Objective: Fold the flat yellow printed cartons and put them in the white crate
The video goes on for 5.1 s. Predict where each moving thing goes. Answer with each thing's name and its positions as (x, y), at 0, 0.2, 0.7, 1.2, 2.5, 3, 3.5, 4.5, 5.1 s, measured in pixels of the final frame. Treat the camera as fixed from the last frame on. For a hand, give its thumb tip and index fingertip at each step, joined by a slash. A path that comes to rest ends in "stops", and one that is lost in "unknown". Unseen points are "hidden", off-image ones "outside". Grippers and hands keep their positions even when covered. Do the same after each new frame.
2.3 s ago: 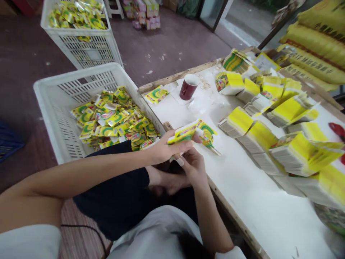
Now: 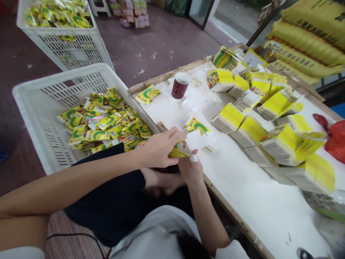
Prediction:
yellow printed carton with green swirl: (181, 147) (179, 151) (178, 142) (174, 142) hidden hidden hidden hidden hidden
yellow printed carton with green swirl: (199, 129) (199, 129) (199, 129) (199, 129) (198, 131) (197, 130) (199, 131) (161, 137) (162, 150)
left hand: (177, 156)/(185, 139) (175, 159)/(183, 144) (168, 150)/(175, 135) (170, 148)/(175, 133) (152, 149)/(157, 133) (153, 170)/(162, 153) (152, 171)/(161, 154) (171, 127)/(167, 128) (169, 159)/(173, 138)
right hand: (192, 145)/(176, 139) (184, 144)/(175, 134) (184, 148)/(190, 132) (183, 151)/(179, 144) (203, 140)/(206, 136) (202, 139)/(204, 135) (201, 139)/(206, 138) (155, 151)/(167, 142) (181, 147)/(173, 150)

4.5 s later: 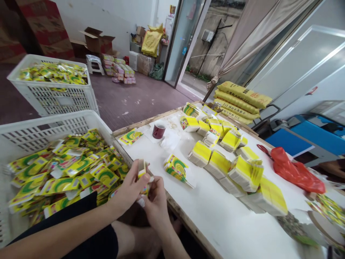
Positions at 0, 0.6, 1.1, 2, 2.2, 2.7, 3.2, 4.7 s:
yellow printed carton with green swirl: (143, 180) (143, 194) (151, 178) (156, 186) (156, 188) (155, 193) (154, 184) (156, 184)
left hand: (152, 170)/(148, 170) (151, 204)/(155, 179) (157, 187)/(151, 165) (153, 192)/(160, 174) (149, 194)/(161, 178) (148, 205)/(160, 182) (149, 190)/(156, 176) (153, 192)/(158, 171)
right hand: (137, 196)/(149, 184) (162, 188)/(154, 193) (163, 185)/(167, 180) (173, 179)/(155, 170) (167, 180)/(152, 174) unknown

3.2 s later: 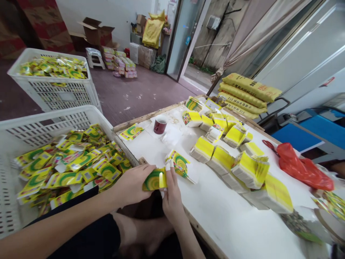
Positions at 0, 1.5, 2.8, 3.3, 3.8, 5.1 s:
yellow printed carton with green swirl: (154, 181) (157, 180) (162, 178) (158, 176) hidden hidden
yellow printed carton with green swirl: (180, 164) (180, 164) (180, 164) (180, 164) (180, 163) (197, 184)
left hand: (150, 186)/(157, 172) (154, 188)/(158, 167) (160, 178)/(154, 171) (160, 178)/(155, 172) (126, 150)/(118, 152) (138, 220)/(139, 213)
right hand: (162, 185)/(165, 168) (162, 188)/(164, 169) (174, 179)/(177, 163) (176, 175)/(173, 162) (185, 175)/(182, 171) (202, 203)/(205, 200)

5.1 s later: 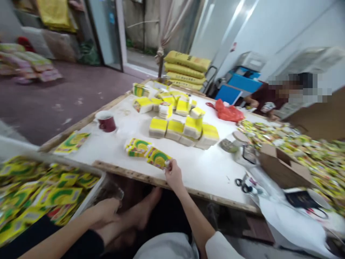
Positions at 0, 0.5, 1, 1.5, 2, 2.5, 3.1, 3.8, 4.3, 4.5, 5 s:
yellow printed carton with green swirl: (160, 158) (158, 163) (155, 165) (156, 165) (155, 166) (153, 166) (156, 164) (154, 165) (155, 165) (156, 169) (167, 167)
right hand: (167, 170)/(168, 166) (166, 173)/(168, 168) (165, 173)/(167, 170) (165, 173)/(167, 170) (165, 174)/(166, 171) (165, 174)/(166, 172) (165, 174)/(165, 171) (165, 174)/(166, 171) (166, 174)/(167, 169) (166, 176)/(167, 173) (171, 178)/(173, 175)

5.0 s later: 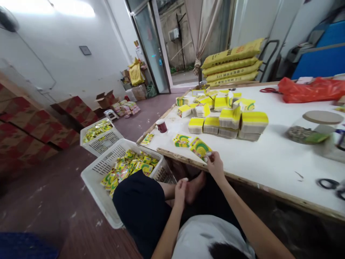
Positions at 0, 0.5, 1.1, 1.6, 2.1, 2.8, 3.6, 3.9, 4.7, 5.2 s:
yellow printed carton with green swirl: (201, 149) (175, 179) (171, 180) (174, 182) (176, 179) (182, 177) (187, 181) (187, 177) stops
left hand: (184, 177)/(186, 176) (172, 176)/(181, 173) (162, 176)/(178, 181) (165, 173)/(174, 175) (162, 172)/(176, 171) (175, 172)/(176, 171) (192, 195)/(183, 171) (192, 182)/(185, 171) (197, 185)/(187, 170) (195, 184)/(183, 167)
right hand: (205, 157)/(207, 156) (184, 187)/(186, 186) (177, 193)/(182, 188) (177, 197)/(182, 187) (179, 191)/(184, 182) (186, 181)/(190, 181) (194, 184)/(188, 187) (197, 179)/(190, 179) (193, 172)/(190, 177) (201, 171)/(191, 173)

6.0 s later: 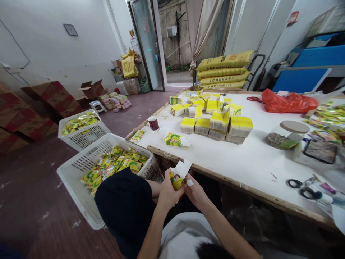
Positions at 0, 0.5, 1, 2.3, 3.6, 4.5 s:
yellow printed carton with green swirl: (177, 178) (184, 184) (183, 183) (179, 185) (169, 180) hidden
left hand: (184, 185)/(174, 170) (187, 194)/(183, 176) (185, 191)/(180, 175) (182, 197)/(179, 182) (172, 188)/(171, 173) (156, 160)/(153, 157)
right hand: (188, 176)/(178, 173) (183, 184)/(177, 174) (184, 177)/(175, 174) (183, 192)/(177, 188) (173, 185)/(166, 172) (180, 143)/(182, 141)

